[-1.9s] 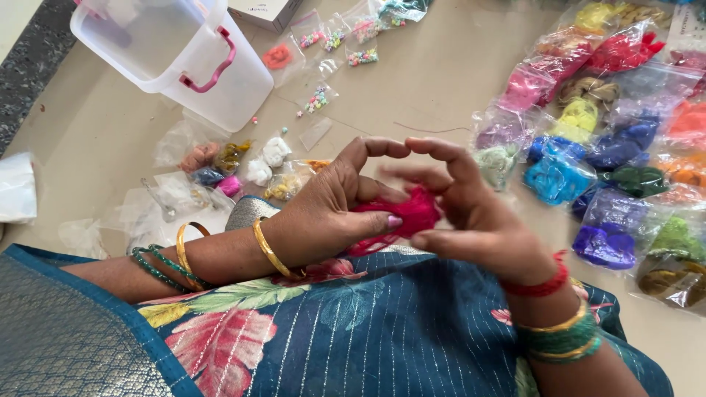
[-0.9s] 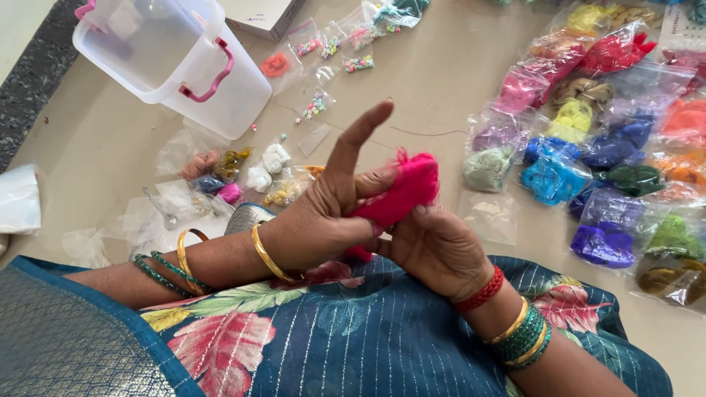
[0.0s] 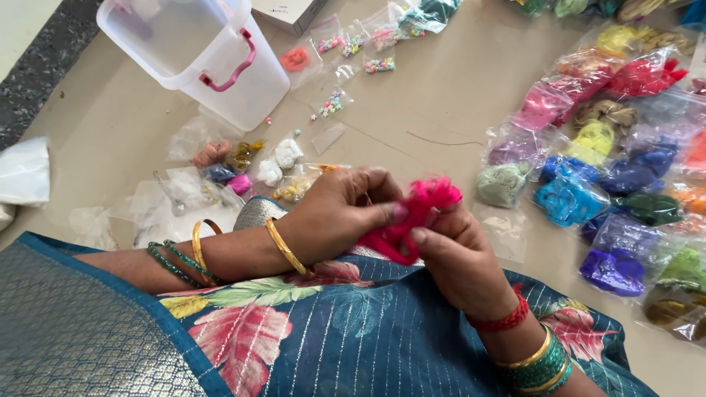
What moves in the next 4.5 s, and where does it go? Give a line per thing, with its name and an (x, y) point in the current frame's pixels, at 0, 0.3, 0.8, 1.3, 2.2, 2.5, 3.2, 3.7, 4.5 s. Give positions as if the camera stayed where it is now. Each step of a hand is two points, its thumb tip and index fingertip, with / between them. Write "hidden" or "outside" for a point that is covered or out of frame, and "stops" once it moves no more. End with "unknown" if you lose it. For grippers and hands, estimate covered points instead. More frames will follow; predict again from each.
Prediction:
bright pink thread bundle: (413, 215) (398, 209) (379, 228) (438, 202) (428, 229) (429, 212) (418, 194) (407, 202) (410, 208)
left hand: (400, 217)/(401, 210) (385, 169)/(388, 172) (403, 224)/(406, 148) (403, 228)/(401, 203) (425, 240)/(437, 229) (424, 236)/(430, 223) (418, 218)/(413, 201) (411, 210)/(411, 180) (398, 199)/(401, 179)
right hand: (423, 233)/(410, 215) (445, 206)/(424, 182) (439, 221)/(446, 136) (515, 199)/(509, 201) (489, 226)/(475, 232) (492, 193)/(481, 168) (429, 216)/(418, 194) (426, 226)/(425, 221) (431, 230)/(426, 221)

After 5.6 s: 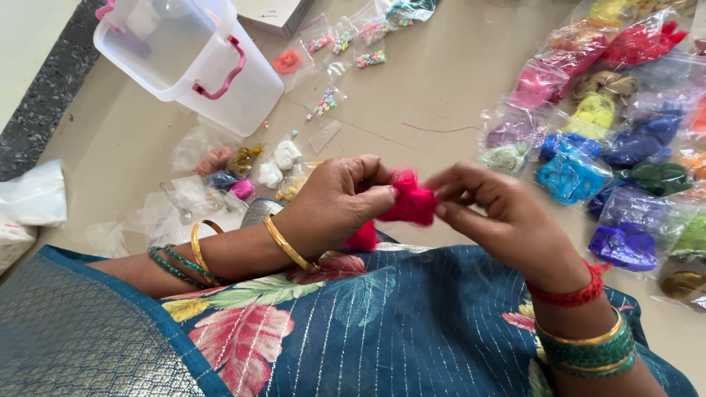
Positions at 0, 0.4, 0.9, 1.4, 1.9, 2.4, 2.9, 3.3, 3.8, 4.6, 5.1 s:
bright pink thread bundle: (406, 202) (404, 206) (399, 187) (400, 199) (412, 189) (428, 198) (444, 210) (464, 165) (431, 183) (387, 209) (374, 227)
left hand: (392, 196)/(402, 193) (400, 198)/(407, 196) (370, 174)/(379, 171) (385, 181)/(398, 180) (388, 175)/(393, 164) (392, 197)/(386, 193) (387, 184)/(386, 183) (393, 207)/(393, 203) (381, 212)/(383, 210) (391, 196)/(396, 186) (383, 198)/(361, 185)
right hand: (442, 208)/(431, 194) (424, 205)/(426, 190) (458, 181)/(456, 180) (429, 196)/(425, 183) (464, 173)/(463, 163) (475, 176)/(461, 164) (529, 191)/(505, 166) (583, 161)/(598, 91) (477, 175)/(536, 80) (421, 221)/(422, 202) (440, 257)/(436, 267)

